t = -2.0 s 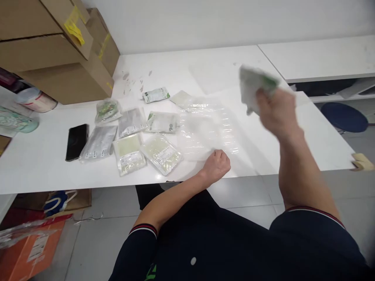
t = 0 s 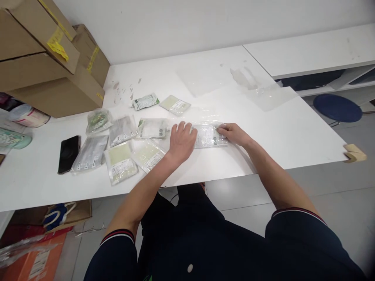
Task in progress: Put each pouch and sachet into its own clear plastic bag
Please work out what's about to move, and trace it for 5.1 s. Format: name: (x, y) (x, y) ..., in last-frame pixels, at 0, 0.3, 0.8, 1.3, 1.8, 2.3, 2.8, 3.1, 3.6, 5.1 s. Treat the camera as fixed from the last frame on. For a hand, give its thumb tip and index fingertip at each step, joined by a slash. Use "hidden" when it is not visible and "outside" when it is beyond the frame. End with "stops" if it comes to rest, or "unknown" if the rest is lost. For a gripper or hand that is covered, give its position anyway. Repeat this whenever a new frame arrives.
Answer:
green fruit-print pouch: (210, 136) (207, 135) (214, 145) (208, 134) (209, 143) (209, 149) (203, 143) (188, 145) (179, 141) (179, 145)
clear plastic bag: (204, 129) (202, 129) (203, 138) (201, 134) (199, 139) (204, 144) (202, 143) (189, 146) (181, 142) (179, 146)
clear plastic bag: (272, 98) (272, 98) (272, 98) (272, 98) (272, 98) (272, 98) (272, 98) (272, 98) (268, 97) (217, 128)
left hand: (188, 137)/(194, 130) (187, 151)/(197, 136) (189, 145)/(196, 145) (192, 146)/(201, 138) (189, 151)/(201, 142) (189, 138)/(200, 130) (200, 142)/(207, 133) (175, 141)/(173, 138) (187, 150)/(188, 141) (211, 162)/(214, 148)
right hand: (215, 129)/(222, 135) (217, 128)/(219, 120) (223, 146)/(219, 142) (216, 128)/(220, 129) (194, 135)/(197, 128) (207, 140)/(202, 136) (200, 130)/(207, 126) (182, 131)/(190, 129) (245, 94)/(263, 84) (207, 97)/(213, 86)

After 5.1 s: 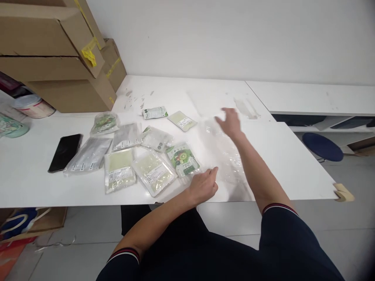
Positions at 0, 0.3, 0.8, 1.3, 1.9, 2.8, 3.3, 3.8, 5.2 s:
clear plastic bag: (224, 150) (224, 147) (226, 167) (229, 154) (228, 153) (230, 151) (230, 153) (231, 141) (224, 150)
pale green and silver foil sachet: (182, 121) (179, 117) (237, 130) (223, 167) (223, 164) (221, 171) (226, 172) (227, 147) (221, 157)
left hand: (213, 181)/(217, 168) (210, 184)/(216, 172) (206, 177)/(211, 178) (204, 176)/(204, 184) (212, 171)/(211, 176) (207, 178)/(209, 181) (208, 176)/(212, 175) (215, 149)/(212, 149) (209, 162)/(211, 154)
right hand: (214, 119)/(221, 110) (181, 128)/(182, 124) (249, 134)/(253, 137) (234, 163)/(234, 162) (234, 183)/(228, 166) (226, 180)/(219, 167) (230, 192)/(225, 172) (238, 150)/(237, 151) (238, 162)/(225, 157)

